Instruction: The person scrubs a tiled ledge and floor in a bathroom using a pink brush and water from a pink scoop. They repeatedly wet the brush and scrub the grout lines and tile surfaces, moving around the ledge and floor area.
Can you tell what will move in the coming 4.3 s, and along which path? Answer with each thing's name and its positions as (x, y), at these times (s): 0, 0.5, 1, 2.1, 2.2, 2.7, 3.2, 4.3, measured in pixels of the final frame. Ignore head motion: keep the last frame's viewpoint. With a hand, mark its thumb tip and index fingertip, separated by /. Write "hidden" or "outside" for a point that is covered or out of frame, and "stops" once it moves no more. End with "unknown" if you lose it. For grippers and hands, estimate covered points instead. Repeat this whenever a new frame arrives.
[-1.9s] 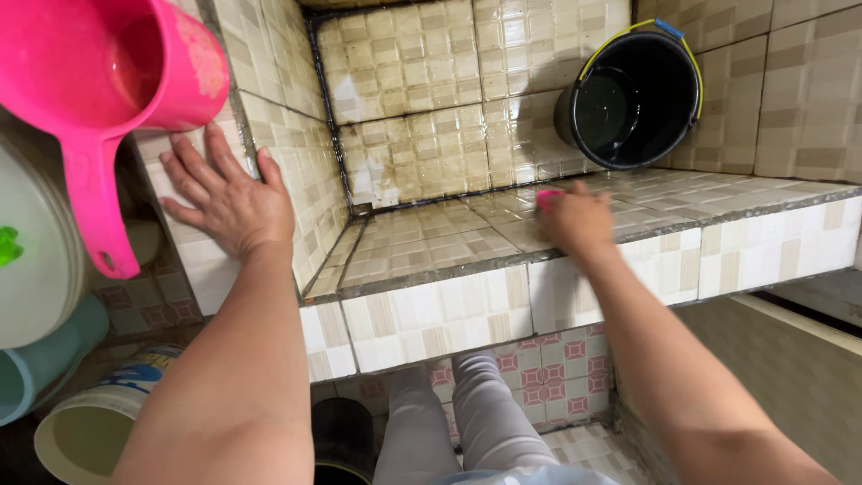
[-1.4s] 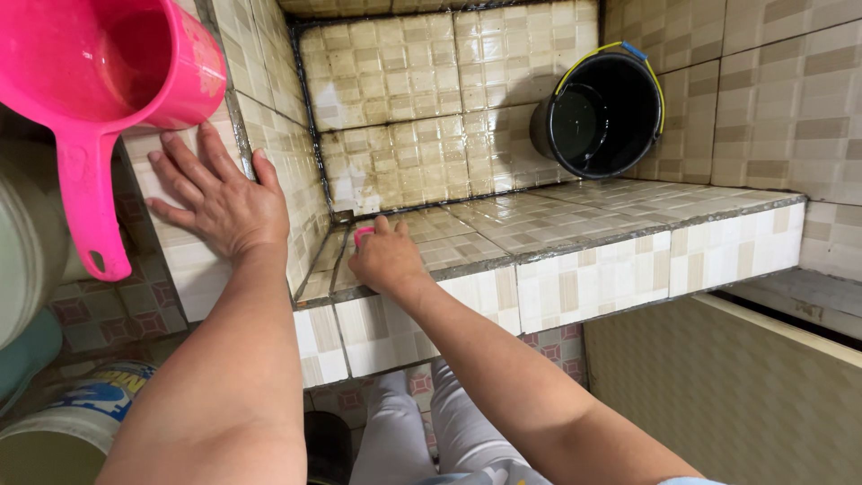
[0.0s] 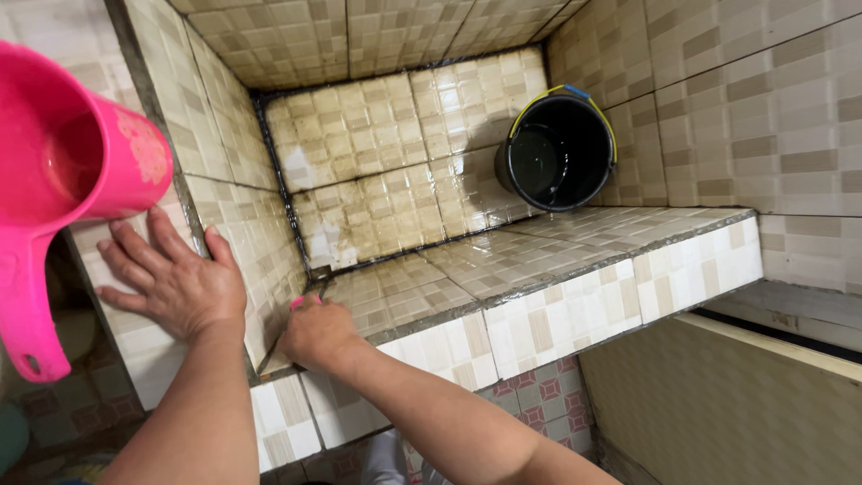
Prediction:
pink scrub brush: (298, 304) (296, 307) (451, 255) (610, 201) stops
left hand: (216, 234)/(152, 214) (211, 231)/(149, 210) (207, 231)/(146, 211) (202, 246)/(147, 224) (203, 252)/(148, 229) (205, 258)/(155, 237) (199, 248)/(148, 231) (215, 245)/(143, 228)
right hand: (289, 337)/(302, 329) (300, 330)/(311, 316) (455, 280)/(458, 255) (617, 213)/(623, 202) stops

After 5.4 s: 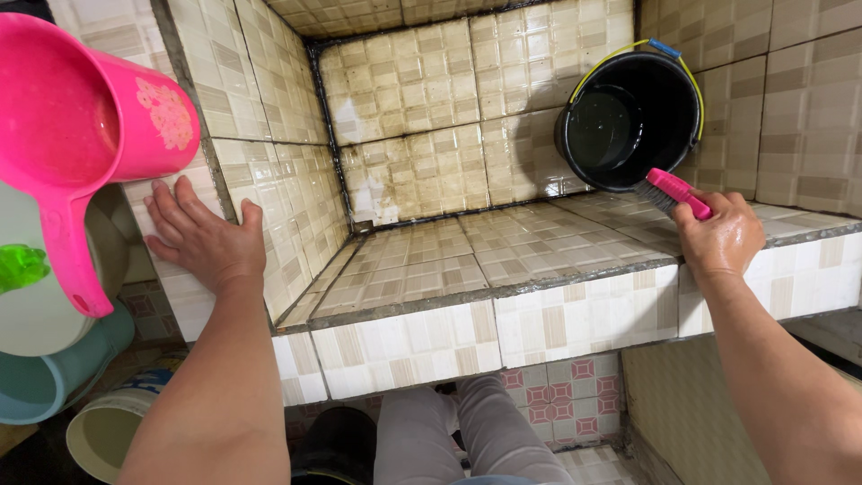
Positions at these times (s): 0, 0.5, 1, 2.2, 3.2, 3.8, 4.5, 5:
pink scrub brush: (676, 194) (677, 193) (679, 185) (226, 32) (278, 162) (284, 200) (284, 169) (275, 139)
left hand: (247, 204)/(181, 180) (246, 200)/(180, 179) (229, 192)/(181, 178) (223, 191)/(169, 179) (228, 192)/(172, 178) stops
right hand: (685, 207)/(691, 200) (683, 205)/(691, 199) (690, 197)/(700, 194) (239, 76)/(247, 53) (271, 182)/(291, 163) (276, 224)/(303, 206) (268, 181)/(299, 166) (263, 154)/(291, 130)

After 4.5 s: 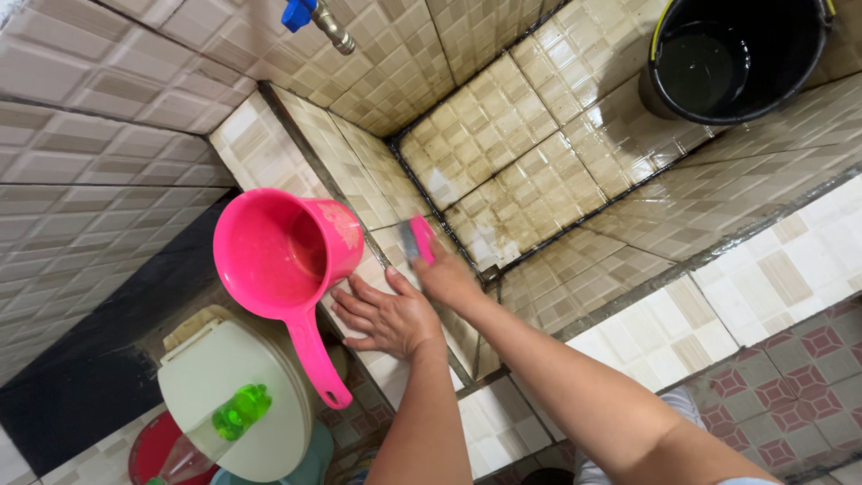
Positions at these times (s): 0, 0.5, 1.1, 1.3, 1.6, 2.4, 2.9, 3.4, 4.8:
pink scrub brush: (420, 241) (405, 219) (381, 195) (337, 147) (387, 202) (367, 182) (420, 230) (428, 236) (448, 268)
right hand: (413, 256)/(430, 234) (401, 235)/(413, 207) (385, 222)/(389, 189) (355, 189)/(359, 153) (391, 228)/(394, 195) (378, 217)/(380, 181) (415, 243)/(428, 223) (421, 245)/(433, 227) (443, 287)/(458, 294)

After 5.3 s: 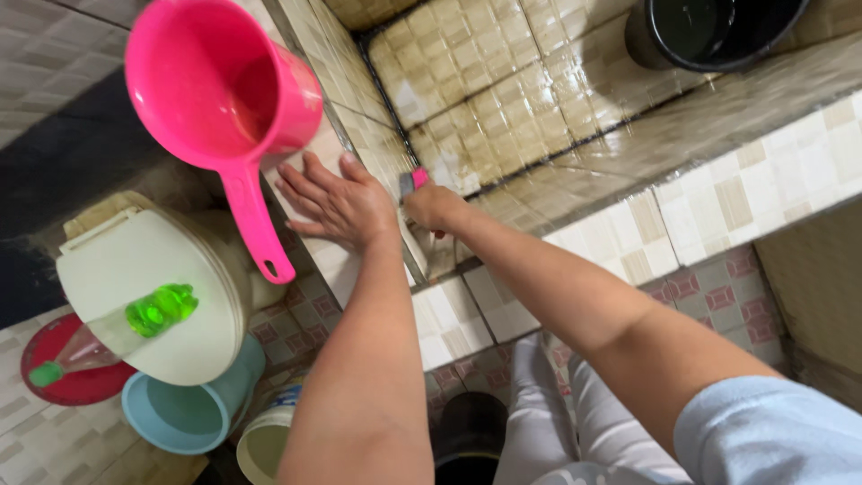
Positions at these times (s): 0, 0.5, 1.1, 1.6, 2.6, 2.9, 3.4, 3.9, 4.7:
pink scrub brush: (416, 183) (422, 191) (384, 152) (371, 124) (412, 176) (344, 61) (331, 45) (338, 46) (373, 89)
left hand: (345, 155)/(305, 154) (348, 169)/(310, 157) (353, 185)/(312, 180) (345, 176)/(306, 167) (375, 172)/(302, 167) stops
right hand: (407, 203)/(416, 207) (411, 226)/(409, 223) (393, 191)/(407, 151) (381, 164)/(390, 123) (391, 188)/(397, 183) (357, 103)/(372, 79) (347, 93)/(360, 61) (348, 87)/(359, 62) (365, 93)/(371, 91)

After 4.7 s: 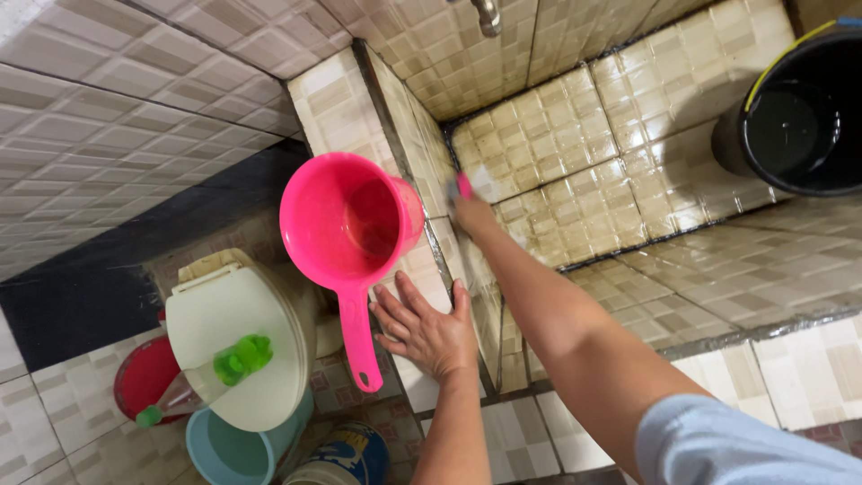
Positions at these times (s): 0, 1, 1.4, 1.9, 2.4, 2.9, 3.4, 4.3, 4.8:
pink scrub brush: (461, 190) (432, 114) (426, 118) (433, 129) (465, 208) (476, 241) (482, 253) (507, 321) (508, 335)
right hand: (454, 195)/(458, 190) (441, 143)/(439, 136) (442, 151)/(441, 131) (450, 161)/(451, 142) (465, 217)/(465, 219) (470, 249)/(474, 261) (470, 257)/(479, 278) (489, 293)/(493, 314) (495, 310)/(508, 337)

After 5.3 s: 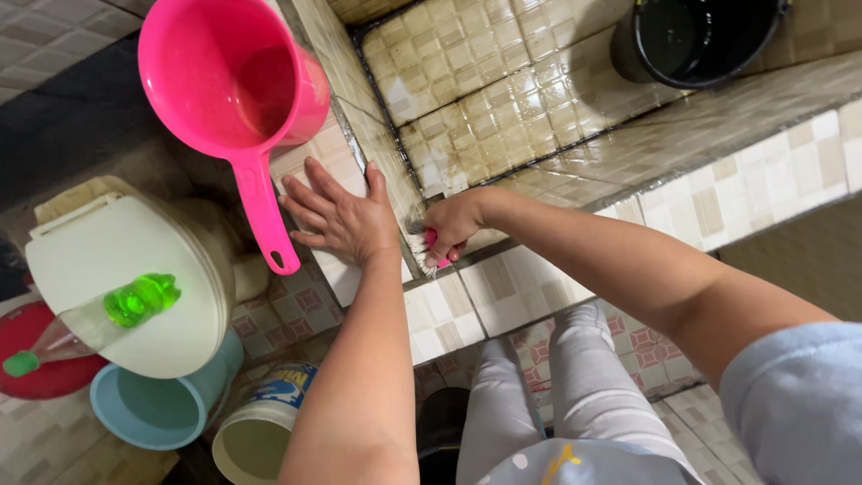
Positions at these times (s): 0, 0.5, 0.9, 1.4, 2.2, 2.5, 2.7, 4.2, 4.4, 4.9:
pink scrub brush: (431, 248) (408, 166) (423, 215) (410, 172) (396, 148) (360, 54) (396, 140) (377, 85) (358, 51) (363, 70)
right hand: (428, 265)/(443, 259) (400, 186)/(398, 182) (404, 189)/(412, 201) (402, 175)/(405, 183) (389, 120)/(385, 134) (370, 79)/(364, 72) (385, 109)/(384, 121) (381, 94)/(376, 86) (359, 70)/(354, 74) (359, 61)/(356, 85)

